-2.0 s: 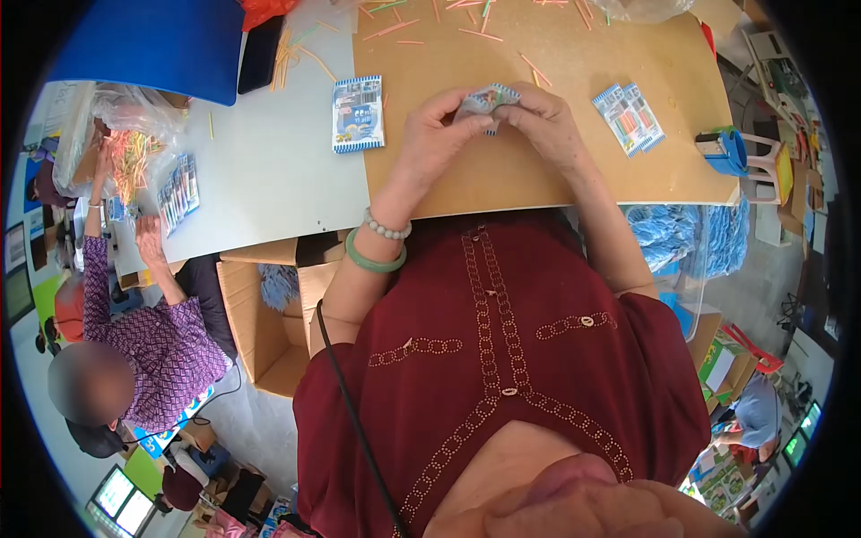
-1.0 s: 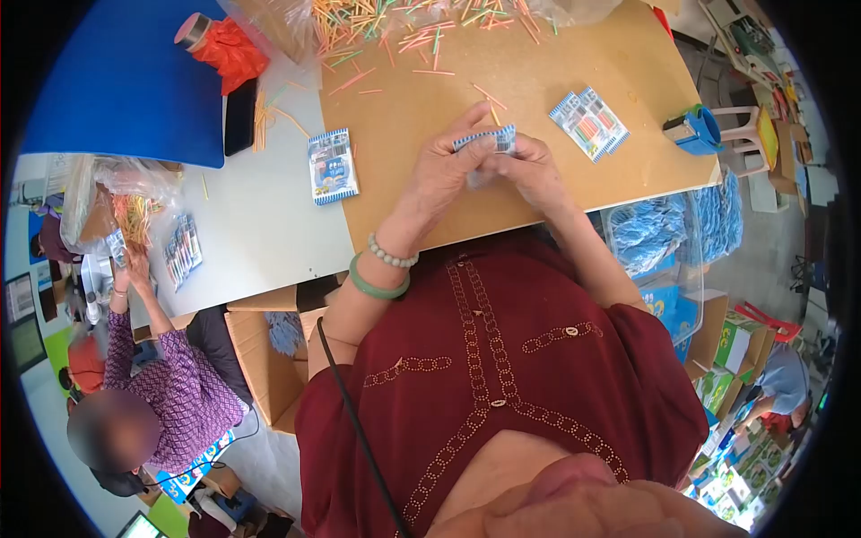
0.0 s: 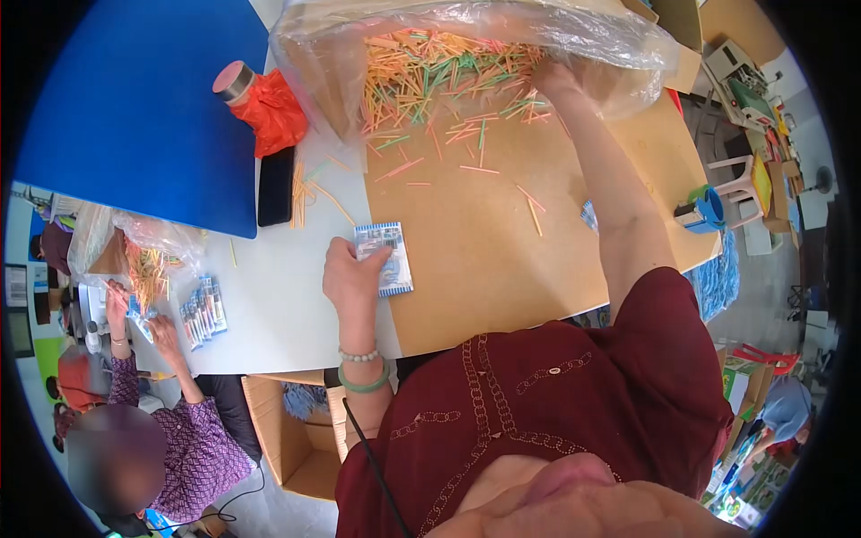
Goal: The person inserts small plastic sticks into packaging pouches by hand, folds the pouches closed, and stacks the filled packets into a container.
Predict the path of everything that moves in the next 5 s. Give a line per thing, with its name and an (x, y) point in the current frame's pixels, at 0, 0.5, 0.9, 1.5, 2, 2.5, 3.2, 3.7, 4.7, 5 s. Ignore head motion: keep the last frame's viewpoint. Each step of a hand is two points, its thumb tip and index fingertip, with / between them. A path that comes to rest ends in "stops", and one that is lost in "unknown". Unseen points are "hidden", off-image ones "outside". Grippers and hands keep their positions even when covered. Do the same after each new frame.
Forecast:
blue and white plastic pouch: (385, 258) (385, 258) (385, 258) (385, 258) (377, 258) (372, 290) (420, 286) (479, 244) (480, 256) (456, 262)
bunch of colored plastic sticks: hidden hidden hidden hidden hidden (537, 93) (524, 97) (512, 133) (478, 229) (490, 212)
left hand: (382, 253)/(355, 260) (357, 249)/(345, 247) (376, 253)/(353, 240) (379, 258)/(348, 257) (357, 254)/(343, 255) (360, 277)/(351, 274) (413, 278)/(417, 259) (468, 245)/(475, 225) (465, 261)/(459, 261) (451, 259)/(452, 251)
right hand: (528, 73)/(540, 68) (525, 75)/(521, 68) (519, 83)/(521, 70) (518, 91)/(536, 75) (527, 85)/(534, 75) (534, 96)/(535, 91) (518, 100)/(524, 86) (478, 221)/(467, 200) (471, 234)/(465, 215) (479, 220)/(477, 212)

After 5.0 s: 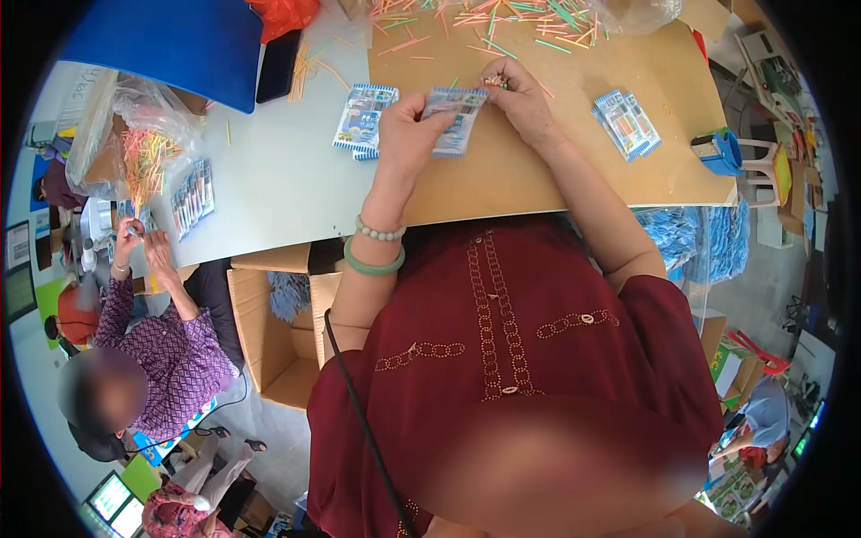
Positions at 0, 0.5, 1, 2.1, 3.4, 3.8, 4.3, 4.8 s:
blue and white plastic pouch: (453, 120) (448, 132) (480, 138) (498, 150) (477, 120) (502, 130) (620, 116) (648, 105)
bunch of colored plastic sticks: (495, 82) (498, 87) (506, 82) (507, 108) hidden hidden hidden hidden
left hand: (449, 118)/(450, 110) (450, 116)/(454, 110) (476, 124)/(463, 131) (501, 138)/(501, 135) (481, 127)/(480, 115) (498, 124)/(501, 116) (458, 105)/(461, 100) (428, 107)/(428, 102)
right hand: (482, 89)/(480, 80) (494, 92)/(485, 83) (519, 57)/(511, 53) (505, 100)/(500, 103) (488, 132)/(480, 118) (492, 143)/(482, 132) (625, 126)/(628, 112) (568, 93)/(570, 68)

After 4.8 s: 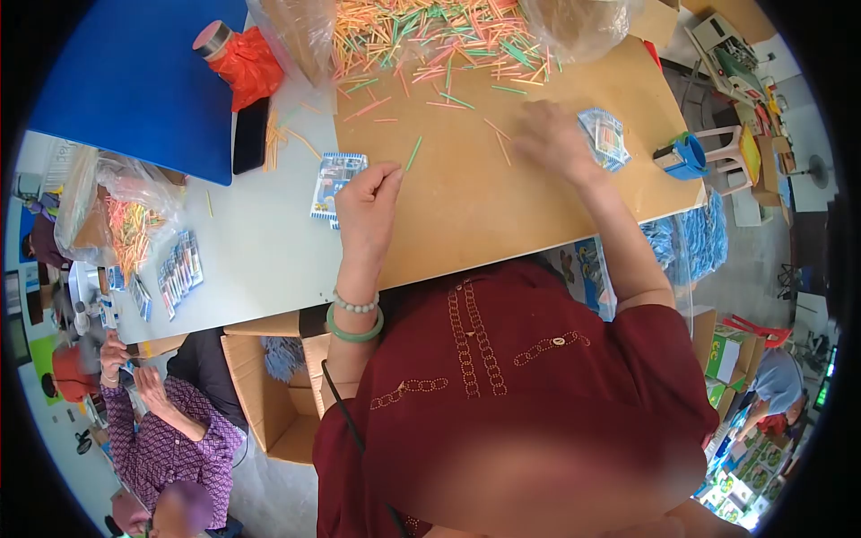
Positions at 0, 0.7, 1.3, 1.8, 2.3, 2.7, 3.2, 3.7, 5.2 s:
left hand: (397, 176)/(397, 170) (376, 179)/(373, 173) (387, 195)/(385, 190) (379, 195)/(379, 192) (385, 194)/(384, 191) (386, 199)/(382, 193) (383, 202)/(380, 198) (395, 204)/(395, 197) (441, 194)/(426, 179)
right hand: (529, 137)/(529, 112) (504, 50)/(510, 45) (445, 69)/(445, 52) (442, 86)/(446, 51) (448, 90)/(469, 79) (453, 88)/(439, 75) (433, 91)/(425, 81) (450, 74)/(444, 73) (434, 183)/(434, 169)

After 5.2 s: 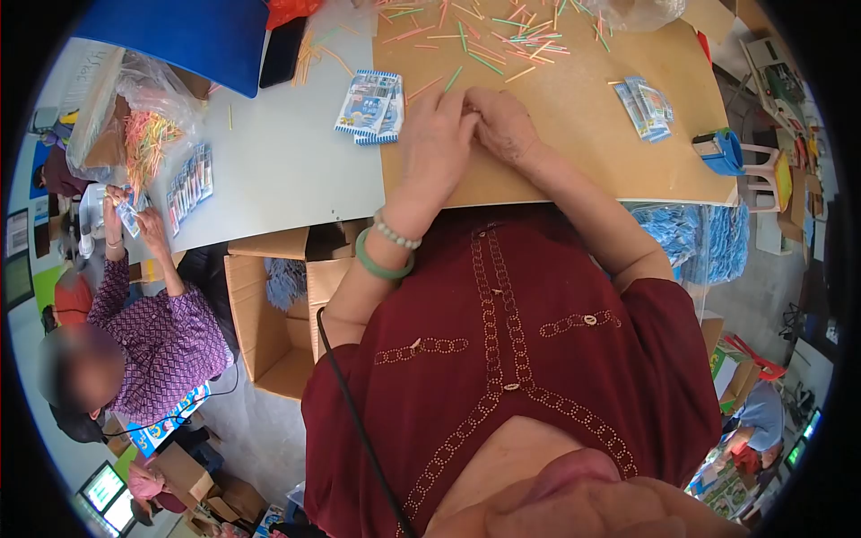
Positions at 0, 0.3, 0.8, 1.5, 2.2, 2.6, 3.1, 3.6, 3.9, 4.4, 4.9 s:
blue and white plastic pouch: hidden hidden hidden hidden hidden (471, 107) (471, 119) (465, 122) (470, 124) (473, 135) (468, 130)
blue and white plastic pouch: (367, 102) (367, 102) (382, 99) (387, 97) (461, 106) (441, 87) (381, 108) stops
bunch of colored plastic sticks: hidden (489, 50) (481, 65) (529, 70) (538, 104) (519, 86) (515, 94) (506, 95) (535, 107) (516, 108) (546, 98)
left hand: (475, 114)/(461, 98) (464, 132)/(453, 131) (384, 97)/(368, 91) (384, 86)/(379, 86) (458, 104)/(464, 91) (455, 97)/(460, 92) (461, 97)/(454, 103) (474, 106)/(471, 110) (470, 105)/(477, 105) (470, 117)/(468, 116) (475, 119)/(467, 128)
right hand: (467, 110)/(469, 98) (490, 57)/(493, 47) (491, 64)/(489, 59) (525, 78)/(526, 74) (527, 104)/(522, 103) (500, 90)/(499, 99) (502, 103)/(495, 105) (495, 103)/(491, 108) (525, 94)/(519, 94) (524, 110)/(516, 109) (556, 67)/(543, 73)

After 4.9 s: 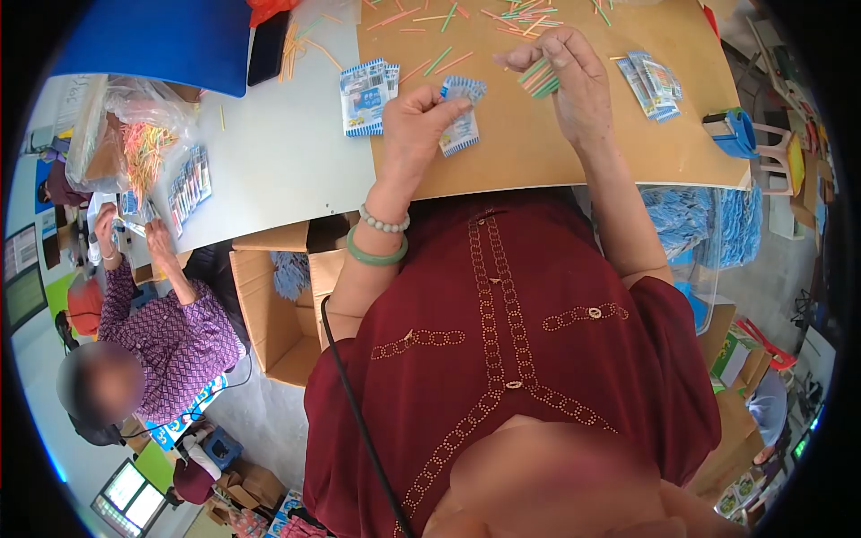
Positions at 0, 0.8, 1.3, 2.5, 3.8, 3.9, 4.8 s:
blue and white plastic pouch: (459, 116) (496, 128) (499, 134) (482, 106) (529, 114) (542, 114) (633, 101)
bunch of colored plastic sticks: (540, 78) (527, 80) (514, 86) hidden hidden hidden hidden
left hand: (466, 103)/(457, 114) (504, 119)/(491, 127) (510, 127)/(492, 135) (490, 109)/(494, 95) (514, 94)/(512, 89) (529, 97)/(527, 94) (620, 75)/(617, 69)
right hand: (548, 44)/(535, 51) (558, 54)/(545, 56) (548, 57)/(534, 60) (498, 109)/(495, 101) (521, 120)/(508, 103) (530, 122)/(517, 103) (673, 78)/(680, 88)

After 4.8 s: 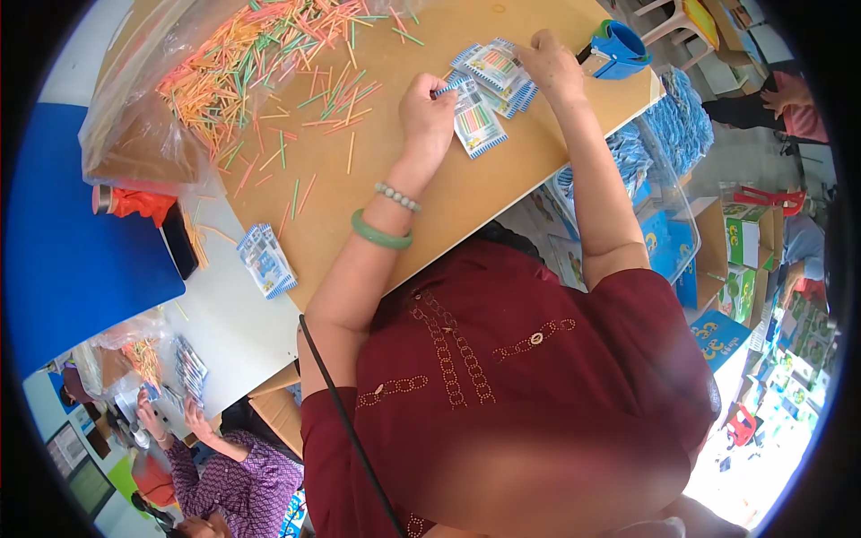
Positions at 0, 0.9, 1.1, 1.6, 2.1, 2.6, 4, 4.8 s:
blue and white plastic pouch: (495, 66) (485, 54) (492, 75) (463, 123) (458, 118) (456, 103) hidden hidden
left hand: (453, 96)/(446, 93) (485, 82)/(479, 73) (492, 83)/(492, 83) (453, 149)/(434, 136) (445, 127)/(433, 98) (450, 132)/(429, 107) (260, 292)/(252, 282) (264, 312)/(257, 301)
right hand: (513, 50)/(528, 53) (498, 68)/(496, 53) (504, 87)/(500, 70) (478, 103)/(483, 92) (473, 138)/(482, 114) (478, 82)/(484, 60) (329, 99)/(311, 82) (334, 87)/(327, 77)

